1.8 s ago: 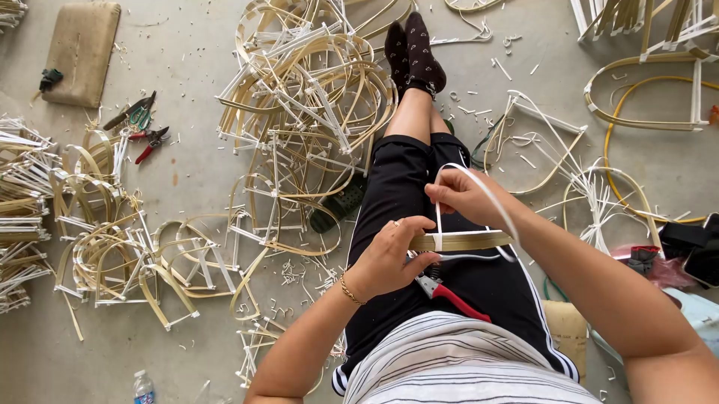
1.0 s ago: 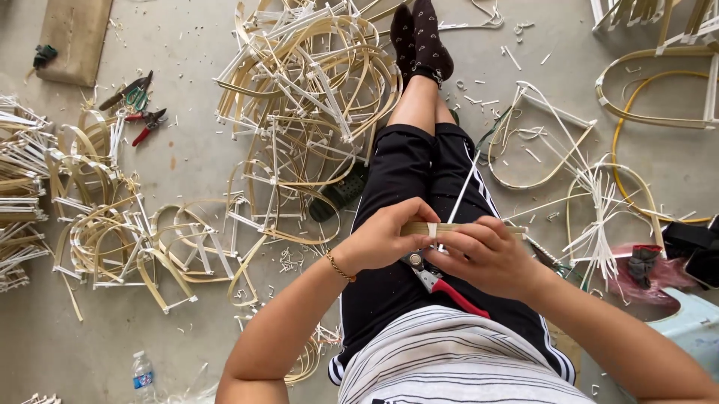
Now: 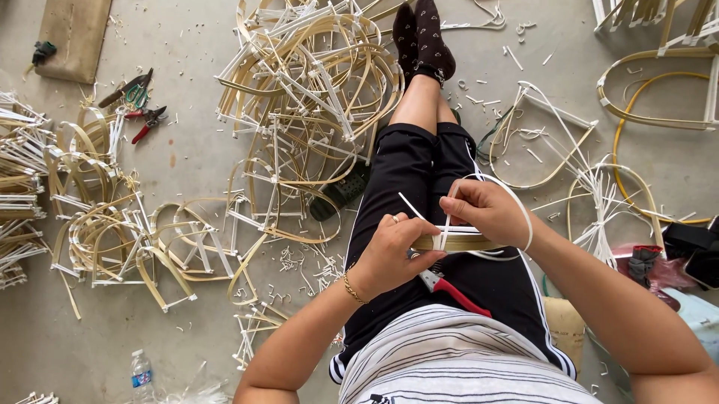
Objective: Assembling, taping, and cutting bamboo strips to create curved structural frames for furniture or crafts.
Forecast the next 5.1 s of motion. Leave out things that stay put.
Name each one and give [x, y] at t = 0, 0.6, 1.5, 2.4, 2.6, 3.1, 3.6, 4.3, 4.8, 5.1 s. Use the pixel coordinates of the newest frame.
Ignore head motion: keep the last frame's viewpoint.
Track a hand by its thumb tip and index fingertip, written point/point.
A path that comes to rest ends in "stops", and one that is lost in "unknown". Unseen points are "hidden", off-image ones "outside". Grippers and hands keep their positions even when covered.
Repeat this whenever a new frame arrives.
U-shaped bamboo frame with white crossbars: [461, 240] [467, 239] [456, 239] [461, 207] [368, 165] [425, 169] [442, 178] [444, 176] [485, 177] [496, 191]
long white binding strip: [506, 191] [482, 196] [517, 231] [445, 167] [486, 201] [455, 198] [493, 156] [487, 228] [453, 209] [472, 199]
left hand: [443, 258]/[436, 235] [438, 254]/[443, 232] [437, 254]/[440, 233] [403, 216]/[416, 210] [378, 220]/[385, 216] [395, 222]/[413, 228] [406, 225]/[427, 229] [407, 228]/[423, 231] [434, 227]/[446, 231] [445, 220]/[458, 227]
right hand: [445, 202]/[450, 214] [434, 198]/[446, 211] [449, 211]/[451, 212] [439, 202]/[434, 204] [609, 194]/[584, 187] [455, 193]/[451, 184] [421, 225]/[417, 206] [414, 239]/[409, 224] [432, 236]/[430, 227] [448, 228]/[445, 213]

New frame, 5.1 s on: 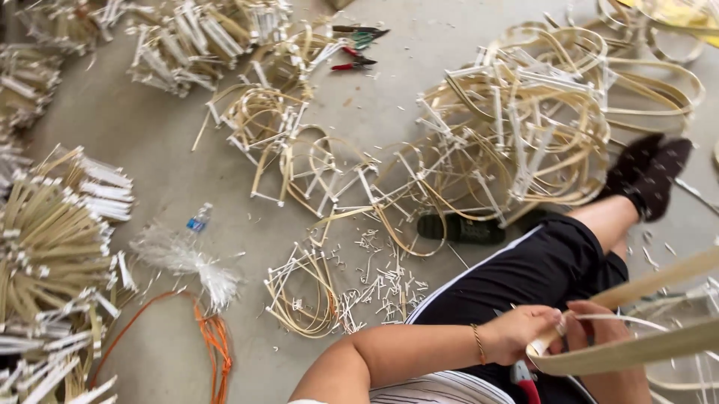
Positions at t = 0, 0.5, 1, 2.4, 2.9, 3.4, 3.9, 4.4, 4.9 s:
U-shaped bamboo frame with white crossbars: [635, 331] [628, 322] [642, 311] [586, 284] [528, 214] [533, 241] [522, 230] [567, 205] [521, 242]
long white binding strip: [618, 320] [622, 308] [599, 320] [647, 368] outside [605, 358] [642, 386] [673, 363] [635, 333]
left hand: [555, 312]/[562, 327] [559, 311]/[564, 329] [550, 306]/[557, 321] [519, 287]/[533, 299] [534, 275]/[541, 281] [541, 290]/[548, 296] [558, 295]/[570, 304] [573, 289]/[581, 291] [574, 306]/[575, 304]
right hand: [567, 322]/[576, 308] [571, 317]/[580, 310] [560, 316]/[564, 309] [533, 329]/[539, 317] [536, 338]/[552, 314] [562, 356]/[551, 363] outside/[630, 394] outside outside

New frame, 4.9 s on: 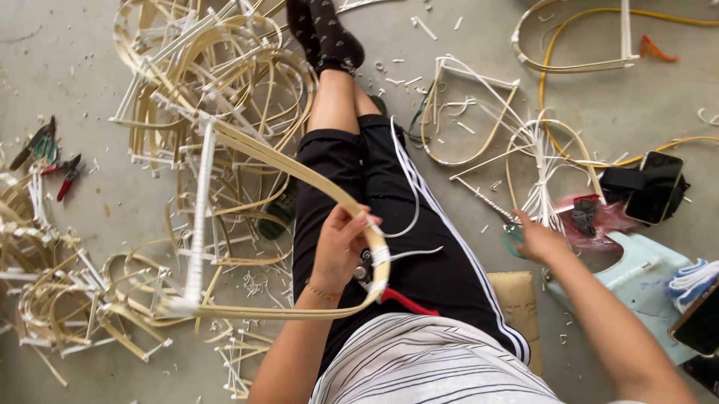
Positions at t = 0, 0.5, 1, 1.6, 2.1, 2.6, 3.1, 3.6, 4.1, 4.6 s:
U-shaped bamboo frame with white crossbars: [275, 224] [289, 248] [285, 256] [381, 177] [385, 189] [367, 282] [308, 351] [309, 357] [299, 366] [278, 336]
long white binding strip: [409, 185] [402, 184] [388, 176] [374, 158] stops
green-handled scissors: [511, 230] [442, 318] [403, 322] [477, 239] [349, 331] stops
pruning shears with red and grey handles: [393, 286] [393, 286] [393, 286] [393, 286] [393, 286] [393, 286] [393, 286] [393, 286] [393, 286] [380, 276]
left hand: [362, 214]/[364, 208] [373, 241]/[381, 241] [366, 252]/[373, 251] [340, 241]/[335, 212] [346, 249]/[340, 226] [292, 267]/[275, 244] [302, 332]/[316, 325] [346, 361]/[345, 341] [358, 367]/[348, 358] [276, 286]/[262, 261]
right hand: [521, 248]/[519, 215] [437, 306]/[440, 267] [416, 302]/[415, 268] [499, 232]/[502, 197] [440, 230]/[428, 184] [430, 250]/[413, 228] [432, 263]/[416, 247] [379, 329]/[402, 342] [365, 351]/[381, 352] [400, 314]/[389, 249]

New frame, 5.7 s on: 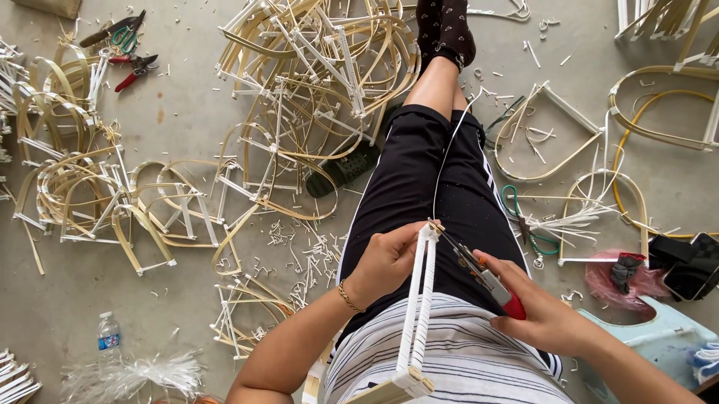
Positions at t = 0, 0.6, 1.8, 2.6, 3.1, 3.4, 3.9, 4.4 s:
U-shaped bamboo frame with white crossbars: [544, 132] [544, 132] [558, 122] [509, 79] [458, 200] [440, 179] [562, 31] [577, 5]
green-handled scissors: [522, 224] [522, 224] [522, 224] [522, 224] [522, 224] [522, 224] [531, 203] [553, 193]
pruning shears with red and grey handles: [483, 275] [471, 269] [436, 261] stops
left hand: [427, 241]/[437, 222] [426, 243]/[437, 246] [425, 176]/[417, 145] [469, 154]/[475, 142] [458, 223]/[461, 196] [418, 160]/[422, 172] [444, 111]/[458, 117] [444, 115]/[459, 118]
right hand: [494, 324]/[473, 249] [476, 305]/[466, 268] [500, 191]/[507, 179] [511, 193]/[501, 182] [496, 185]/[493, 155] [519, 163]/[520, 137] [536, 233]/[535, 228] [536, 220]/[534, 214]

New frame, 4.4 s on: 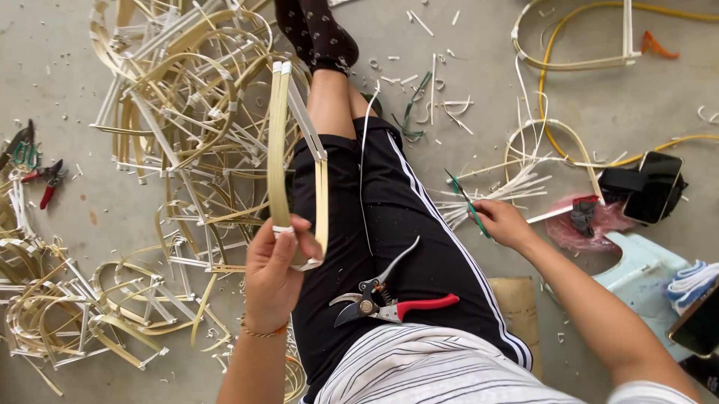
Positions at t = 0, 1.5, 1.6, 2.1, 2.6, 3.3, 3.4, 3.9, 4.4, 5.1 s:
U-shaped bamboo frame with white crossbars: [297, 166] [235, 319] [234, 320] [235, 333] [248, 339] [411, 361] [411, 320] [248, 314] outside outside
long white binding strip: [363, 163] [363, 163] [363, 163] [363, 163] [363, 163] [363, 163] [363, 163] [363, 186] [365, 160] [424, 162]
green-handled scissors: [469, 204] [398, 365] [397, 372] [379, 362] [437, 311] [515, 234] [507, 235] [502, 281] stops
left hand: [285, 235]/[305, 227] [320, 284]/[348, 251] [322, 283]/[346, 251] [336, 301]/[356, 264] [358, 313]/[363, 271] [370, 313]/[339, 248] [352, 294]/[353, 252] [159, 310]/[131, 299] [240, 330]/[241, 317] [321, 302]/[319, 284]
right hand: [473, 217]/[470, 209] [416, 333]/[385, 329] [416, 344]/[382, 342] [392, 333]/[378, 341] [449, 291]/[427, 274] [513, 248]/[519, 224] [509, 241]/[520, 218] [358, 246]/[368, 239] [363, 206]/[364, 205] [395, 243]/[383, 240]

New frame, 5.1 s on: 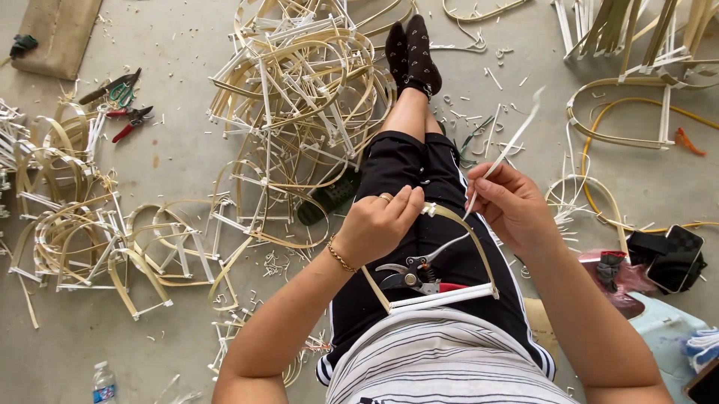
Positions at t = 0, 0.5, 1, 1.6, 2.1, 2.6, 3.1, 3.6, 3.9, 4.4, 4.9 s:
U-shaped bamboo frame with white crossbars: [433, 256] [435, 250] [433, 238] [442, 220] [440, 231] [447, 228] [444, 222] [441, 225] [440, 219] [432, 212] [429, 209]
long white binding strip: [502, 154] [385, 138] [442, 166] [446, 186] [434, 218] [502, 145] [526, 145] [555, 150] [579, 147] [487, 273] [487, 267]
left hand: [408, 209]/[415, 190] [406, 194]/[409, 185] [414, 178]/[417, 165] [430, 221]/[427, 201] [424, 218]/[417, 225] [428, 201]/[432, 196] [412, 192]/[415, 200] [413, 190]/[414, 200] [408, 170]/[425, 193] [419, 203]/[418, 209] [423, 210]/[430, 192]
right hand: [484, 181]/[474, 177] [441, 206]/[436, 188] [459, 213]/[463, 199] [471, 230]/[469, 215] [453, 230]/[453, 236] [490, 165]/[478, 164] [637, 110]/[627, 104] outside [562, 185]/[566, 168] [426, 229]/[433, 233] [432, 220]/[439, 218]

